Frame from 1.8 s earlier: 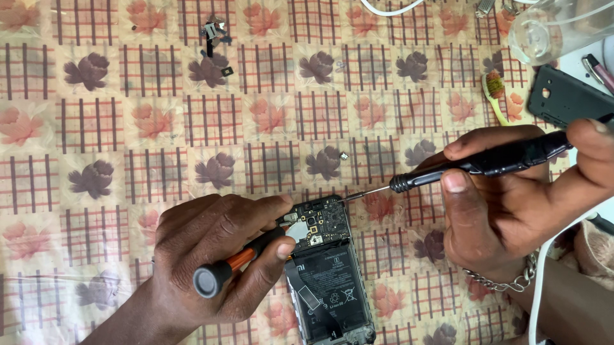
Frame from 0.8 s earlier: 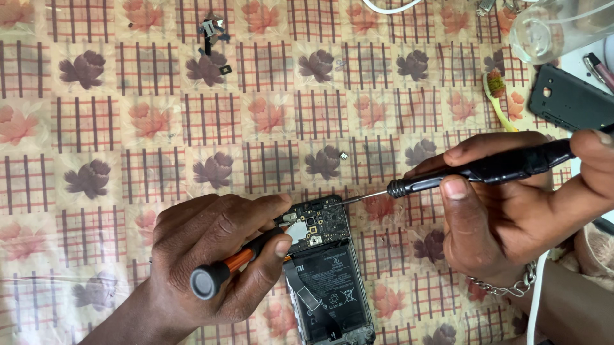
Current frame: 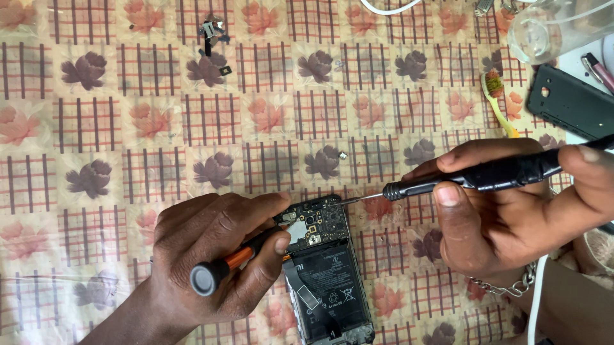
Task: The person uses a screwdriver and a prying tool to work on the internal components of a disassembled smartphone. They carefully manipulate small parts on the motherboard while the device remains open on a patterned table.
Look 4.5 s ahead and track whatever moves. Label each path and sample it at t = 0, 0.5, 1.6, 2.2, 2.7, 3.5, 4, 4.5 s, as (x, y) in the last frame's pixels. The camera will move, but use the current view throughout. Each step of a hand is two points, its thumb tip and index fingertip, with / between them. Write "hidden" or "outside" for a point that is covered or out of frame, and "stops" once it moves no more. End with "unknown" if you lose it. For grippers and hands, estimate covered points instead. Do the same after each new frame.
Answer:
orange and black precision screwdriver: (240, 257) (238, 254) (232, 263) (244, 243) (248, 263) (245, 266) (242, 269) (245, 275)
black soldering iron with white cord: (466, 178) (459, 187) (473, 231) (460, 231) (457, 204) (454, 233) (448, 244) (452, 278)
left hand: (285, 231)/(280, 201) (284, 227)/(276, 194) (274, 239)/(266, 210) (279, 226)/(273, 194) (284, 244)/(276, 215) (277, 249)/(271, 214) (278, 249)/(258, 206) (285, 254)/(272, 211)
right hand: (453, 183)/(568, 152) (442, 188)/(559, 161) (456, 227)/(580, 224) (441, 218)/(548, 224) (430, 203)/(521, 200) (429, 225)/(509, 234) (421, 235)/(494, 248) (410, 269)/(456, 308)

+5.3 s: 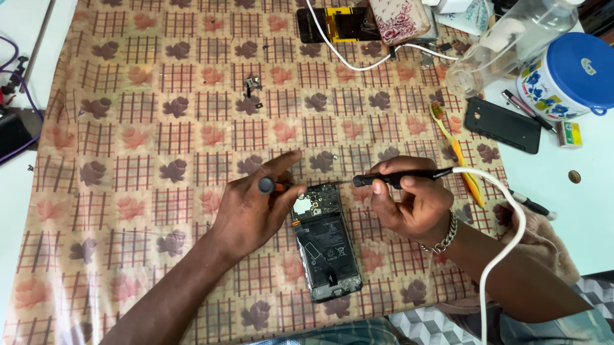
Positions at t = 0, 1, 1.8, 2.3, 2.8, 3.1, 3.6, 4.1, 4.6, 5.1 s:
orange and black precision screwdriver: (282, 188) (262, 169) (269, 171) (271, 170) (256, 163) (256, 160) (251, 157) (250, 166) (251, 160) (268, 177)
black soldering iron with white cord: (391, 178) (402, 158) (390, 152) (387, 153) (389, 152) (390, 153) stops
left hand: (302, 190)/(293, 153) (284, 171)/(264, 138) (293, 175)/(273, 140) (292, 173)/(276, 138) (270, 160)/(235, 115) (264, 161)/(235, 111) (246, 147)/(241, 109) (239, 140)/(252, 110) (207, 145)/(274, 127) (267, 163)/(283, 138)
right hand: (378, 187)/(400, 174) (400, 161)/(442, 143) (384, 159)/(427, 131) (381, 161)/(425, 132) (384, 161)/(424, 131) (383, 163)/(426, 133) (380, 168)/(425, 134) (381, 169)/(424, 138) (381, 168)/(426, 139) (380, 171)/(420, 144)

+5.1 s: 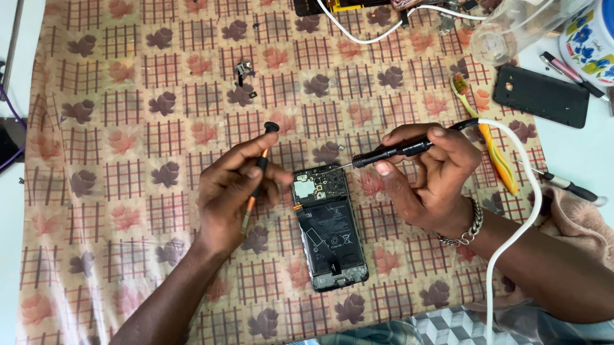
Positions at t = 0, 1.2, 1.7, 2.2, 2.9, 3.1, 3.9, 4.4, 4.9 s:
orange and black precision screwdriver: (257, 179) (261, 161) (258, 161) (258, 159) (256, 157) (255, 158) (259, 160) (264, 161) (264, 161)
left hand: (255, 164)/(271, 133) (277, 172)/(218, 117) (272, 169)/(213, 118) (271, 169)/(215, 118) (268, 166)/(210, 117) (267, 164)/(209, 120) (273, 168)/(220, 119) (281, 174)/(227, 119) (282, 175)/(227, 119)
right hand: (384, 164)/(429, 133) (386, 168)/(430, 139) (384, 169)/(430, 139) (383, 168)/(430, 139) (382, 165)/(429, 137) (382, 165)/(426, 141) (382, 164)/(428, 142) stops

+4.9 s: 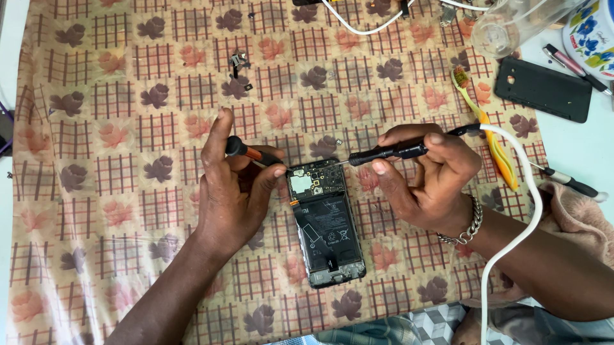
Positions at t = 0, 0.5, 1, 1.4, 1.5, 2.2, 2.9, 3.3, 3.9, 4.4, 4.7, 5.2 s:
orange and black precision screwdriver: (261, 156) (263, 160) (264, 161) (265, 162) (265, 162) (265, 163) (265, 164) (265, 165) stops
black soldering iron with white cord: (392, 149) (394, 131) (391, 120) (394, 129) (395, 130) (400, 136) (399, 136) (408, 133) (409, 131) (407, 130) (401, 128) (399, 128)
left hand: (279, 170)/(222, 113) (281, 171)/(229, 119) (282, 172)/(232, 122) (281, 172)/(231, 122) (281, 172)/(231, 123) (281, 172)/(233, 123) (282, 173)/(233, 124) (282, 175)/(236, 127) (280, 174)/(233, 132) (284, 177)/(241, 133) stops
right hand: (380, 163)/(427, 140) (384, 144)/(429, 107) (384, 132)/(427, 88) (389, 139)/(432, 99) (390, 140)/(433, 102) (393, 149)/(437, 107) (393, 147)/(434, 106) (400, 145)/(446, 98) (401, 142)/(445, 95) (401, 144)/(450, 97) (391, 140)/(442, 96) (389, 140)/(437, 95)

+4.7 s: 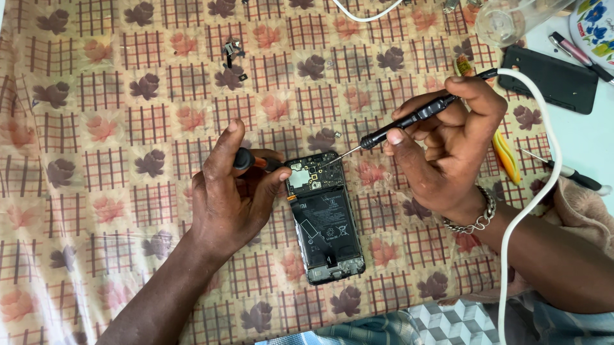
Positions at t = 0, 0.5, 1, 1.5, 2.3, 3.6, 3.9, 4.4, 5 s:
orange and black precision screwdriver: (264, 164) (264, 165) (264, 166) (266, 167) (275, 173) stops
black soldering iron with white cord: (407, 121) (404, 121) (402, 122) (401, 123) (396, 122) (398, 120) (399, 119) (397, 118) (397, 113)
left hand: (283, 172)/(237, 126) (283, 173)/(237, 129) (283, 174)/(237, 128) (285, 176)/(239, 130) (293, 179)/(250, 137) (295, 181)/(253, 134) (295, 181)/(253, 134) (294, 181)/(252, 135) (293, 181)/(257, 138)
right hand: (396, 133)/(452, 88) (393, 134)/(446, 86) (391, 135)/(442, 91) (386, 139)/(437, 99) (384, 135)/(431, 95) (389, 130)/(436, 86) (389, 131)/(438, 86) (387, 129)/(436, 84) (391, 119)/(434, 74)

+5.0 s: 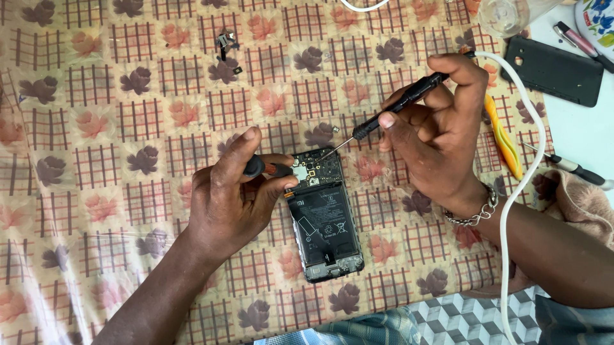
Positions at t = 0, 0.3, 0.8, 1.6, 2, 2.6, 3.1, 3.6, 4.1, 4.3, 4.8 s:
right hand: (390, 114)/(434, 68) (390, 113)/(431, 71) (390, 109)/(427, 65) (389, 108)/(425, 66) (389, 104)/(422, 63) (390, 110)/(432, 62) (390, 106)/(424, 62) stops

